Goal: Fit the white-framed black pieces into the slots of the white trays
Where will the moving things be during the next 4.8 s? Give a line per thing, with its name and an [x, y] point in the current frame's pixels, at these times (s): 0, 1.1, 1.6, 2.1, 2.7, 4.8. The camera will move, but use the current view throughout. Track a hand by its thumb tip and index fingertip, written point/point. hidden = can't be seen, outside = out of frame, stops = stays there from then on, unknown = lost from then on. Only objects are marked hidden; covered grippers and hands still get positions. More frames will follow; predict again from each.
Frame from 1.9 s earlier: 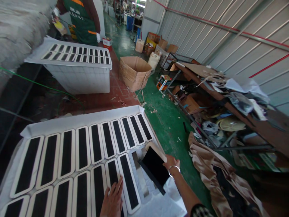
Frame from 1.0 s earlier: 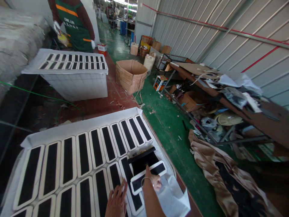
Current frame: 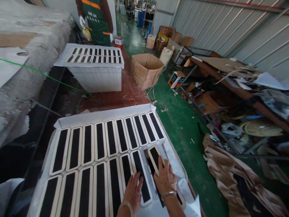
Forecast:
white-framed black piece: [162, 172] [151, 168] [151, 166] [151, 167] [151, 168] [152, 173]
left hand: [138, 198]/[143, 178] [142, 187]/[145, 169] [142, 182]/[146, 166] stops
right hand: [159, 172]/[160, 156] [149, 168]/[153, 157] [150, 167]/[151, 157] [152, 168]/[152, 157] [153, 174]/[151, 163] unknown

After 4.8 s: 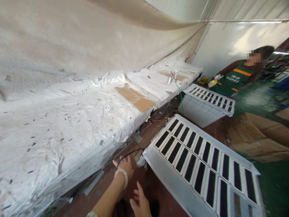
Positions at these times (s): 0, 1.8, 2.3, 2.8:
black cable with yellow tag: [132, 154] [182, 206] outside hidden
left hand: [133, 172]/[130, 159] outside/[229, 199] unknown
right hand: [134, 202]/[138, 184] outside unknown

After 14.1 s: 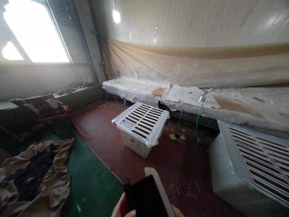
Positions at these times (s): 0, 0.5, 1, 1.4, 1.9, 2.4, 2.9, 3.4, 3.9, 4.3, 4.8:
white-framed black piece: [151, 196] [112, 134] [112, 113] [118, 112] [120, 114] [125, 117] [127, 119] stops

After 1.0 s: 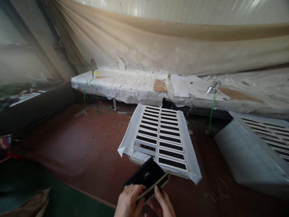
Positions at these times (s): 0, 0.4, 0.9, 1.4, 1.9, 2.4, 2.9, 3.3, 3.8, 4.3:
white-framed black piece: [150, 182] [141, 152] [138, 146] [143, 145] [145, 145] stops
left hand: [145, 199]/[147, 193] [133, 162]/[138, 158] [129, 144]/[134, 143] [135, 140]/[139, 142] [135, 138]/[138, 140] [139, 142]/[140, 145] [138, 138]/[141, 142] stops

